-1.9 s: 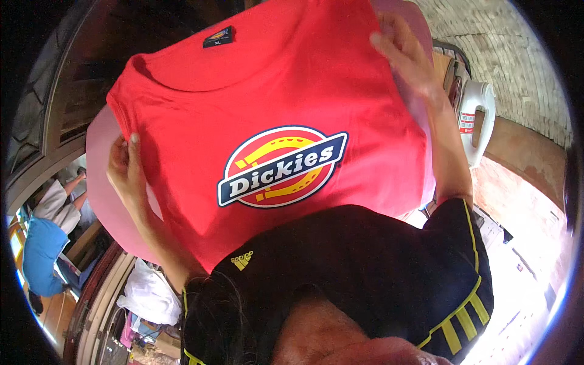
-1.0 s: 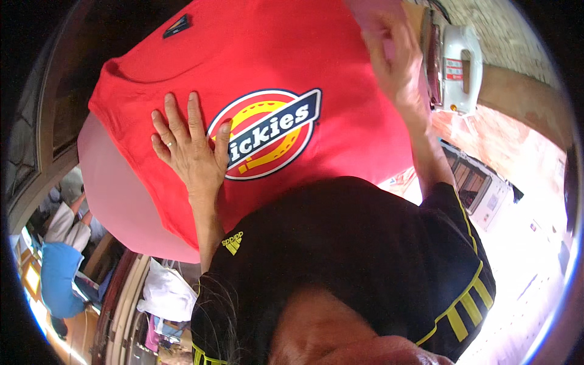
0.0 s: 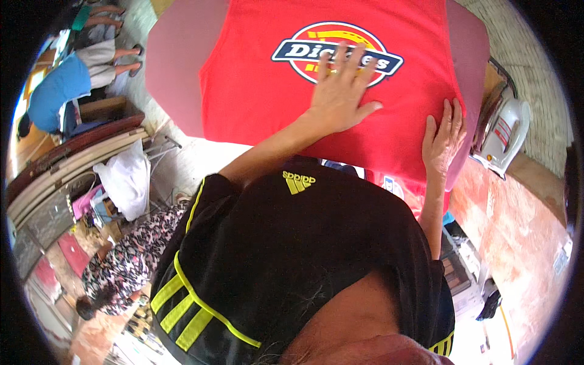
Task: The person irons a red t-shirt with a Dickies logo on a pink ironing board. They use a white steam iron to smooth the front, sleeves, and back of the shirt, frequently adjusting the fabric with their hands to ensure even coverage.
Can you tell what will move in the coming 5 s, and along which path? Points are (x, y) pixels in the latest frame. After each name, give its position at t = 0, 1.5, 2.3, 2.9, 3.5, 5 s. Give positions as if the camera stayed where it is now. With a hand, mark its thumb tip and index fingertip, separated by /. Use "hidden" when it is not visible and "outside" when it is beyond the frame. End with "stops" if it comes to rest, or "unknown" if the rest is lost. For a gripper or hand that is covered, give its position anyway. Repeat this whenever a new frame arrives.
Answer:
red sleeveless Dickies shirt: (336, 64) (349, 66) (340, 60) (353, 63) (346, 65) (327, 96)
white clothes iron: (502, 133) (502, 151) (420, 128) (465, 135) (457, 83) (368, 129)
left hand: (380, 106)/(373, 61) (404, 116)/(415, 81) (386, 77)/(386, 45) (432, 23)/(439, 3) outside (225, 71)/(195, 66)
right hand: (431, 115)/(446, 100) (523, 138)/(516, 150) (435, 119)/(446, 130) (477, 130)/(489, 121) (469, 66)/(483, 60) (360, 130)/(377, 115)

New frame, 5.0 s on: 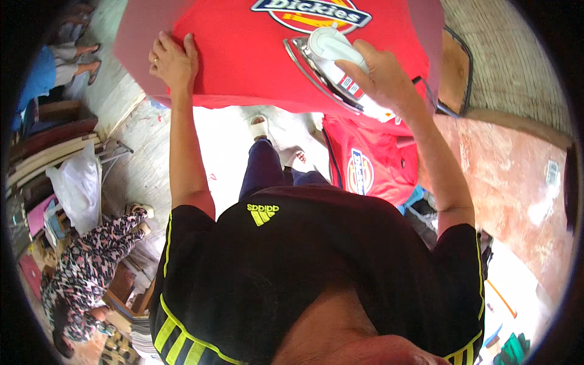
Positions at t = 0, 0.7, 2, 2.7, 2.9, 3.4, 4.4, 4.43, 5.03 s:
red sleeveless Dickies shirt: (306, 27) (253, 11) outside (304, 17) (313, 23) (309, 12) (314, 37) (315, 38) (309, 26)
white clothes iron: (339, 75) (209, 47) (203, 46) outside outside (194, 18) outside (210, 2) (188, 45)
left hand: (192, 35)/(162, 32) (188, 49)/(181, 54) (192, 6)/(193, 5) outside stops
right hand: (337, 65)/(350, 57) (201, 34)/(223, 28) (209, 34)/(225, 46) outside outside (197, 12)/(207, 21) outside outside (185, 53)/(198, 44)

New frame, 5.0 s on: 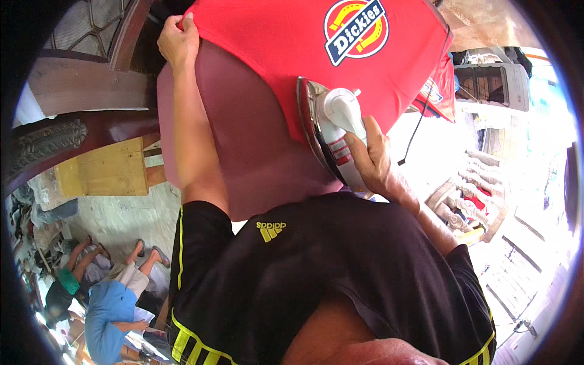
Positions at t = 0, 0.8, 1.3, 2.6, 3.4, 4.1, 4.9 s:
white clothes iron: (336, 135) (277, 60) (261, 58) (359, 114) (391, 100) outside outside
left hand: (191, 13)/(182, 18) (190, 13)/(183, 17) (190, 13)/(180, 17) (277, 121)/(258, 104) (280, 136)/(268, 122) (341, 70)/(305, 57) (309, 127)/(279, 152)
right hand: (346, 142)/(346, 126) (271, 47)/(277, 51) (256, 52)/(244, 36) (345, 108)/(338, 94) (389, 85)/(372, 79) outside outside

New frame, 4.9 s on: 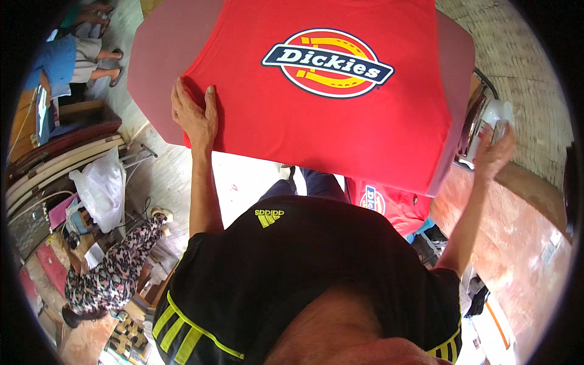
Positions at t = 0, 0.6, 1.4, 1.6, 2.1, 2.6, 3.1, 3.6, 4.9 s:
red sleeveless Dickies shirt: (324, 71) (332, 65) (320, 107) (321, 99) (325, 110) (319, 104) (341, 111) (342, 109) (313, 104)
white clothes iron: (486, 130) (485, 142) stops
left hand: (212, 86)/(180, 78) (199, 88)/(193, 92) (224, 116)/(212, 106) (273, 61)/(263, 38) (272, 22)/outside (396, 70)/(407, 52) (400, 43)/(406, 18) (405, 48)/(414, 22) outside
right hand: (486, 122)/(505, 118) (438, 142)/(437, 146) (441, 156)/(443, 150) (404, 91)/(406, 77) (410, 33)/(415, 19) (401, 19)/(403, 4) (381, 90)/(397, 73) (400, 149)/(427, 133) (244, 47)/(244, 31)

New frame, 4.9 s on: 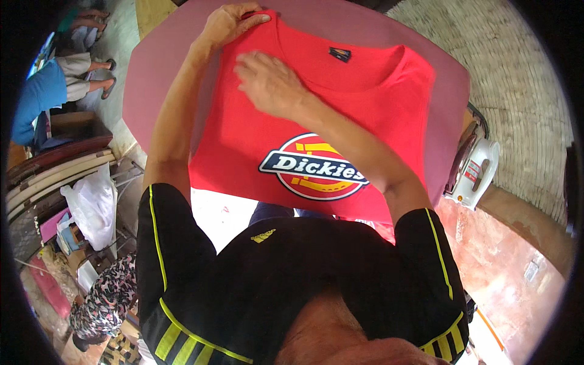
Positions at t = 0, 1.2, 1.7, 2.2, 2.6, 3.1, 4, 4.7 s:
red sleeveless Dickies shirt: (315, 146) (318, 143) (329, 144) (330, 148) (334, 149) (330, 149) (323, 141) (327, 144)
white clothes iron: (473, 172) (473, 172) (473, 172) (473, 172) (471, 170) (470, 192) (430, 120) (433, 94)
left hand: (268, 18)/(259, 14) (255, 106)/(241, 87) (357, 71)/(356, 35) (406, 91)/(415, 64) (403, 90)/(414, 63) (402, 87)/(415, 64) (396, 62)/(404, 41) (398, 59)/(405, 41)
right hand: (250, 84)/(250, 66) (261, 39)/(256, 19) (358, 78)/(356, 53) (415, 79)/(423, 63) (484, 173)/(495, 171) (485, 183)/(481, 184) (444, 101)/(449, 105) (448, 72)/(455, 79)

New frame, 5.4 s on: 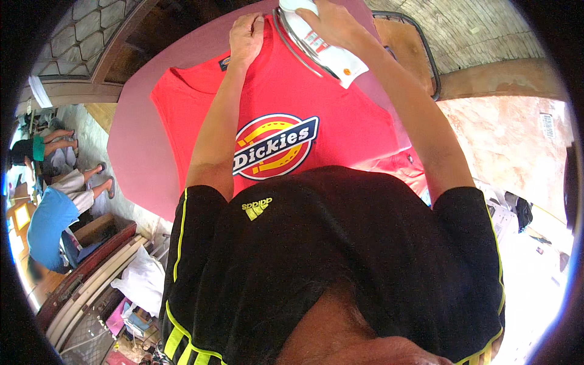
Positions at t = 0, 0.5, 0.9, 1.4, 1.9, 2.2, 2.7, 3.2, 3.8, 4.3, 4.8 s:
red sleeveless Dickies shirt: (272, 128) (271, 125) (271, 132) (271, 131) (274, 135) (277, 136) (278, 137) (277, 135) (271, 133) (268, 134) (273, 139)
white clothes iron: (317, 42) (340, 61) (307, 41) (321, 69) (265, 86) (241, 100) (246, 102) (268, 90) (384, 140) (365, 136) (367, 129)
left hand: (260, 19)/(263, 15) (272, 14)/(268, 16) (250, 16)/(249, 14) (194, 91)/(165, 84) (185, 83)/(164, 75) (183, 83)/(165, 75) (181, 85)/(164, 75) (180, 84)/(165, 75) (181, 86)/(164, 74) stops
right hand: (299, 8)/(315, 10) (328, 39)/(342, 36) (293, 15)/(306, 12) (316, 55)/(324, 42) (269, 76)/(271, 56) (234, 91)/(236, 71) (239, 91)/(236, 70) (264, 79)/(267, 60) (394, 145)/(405, 136) (376, 140)/(387, 131) (378, 124)/(387, 121)

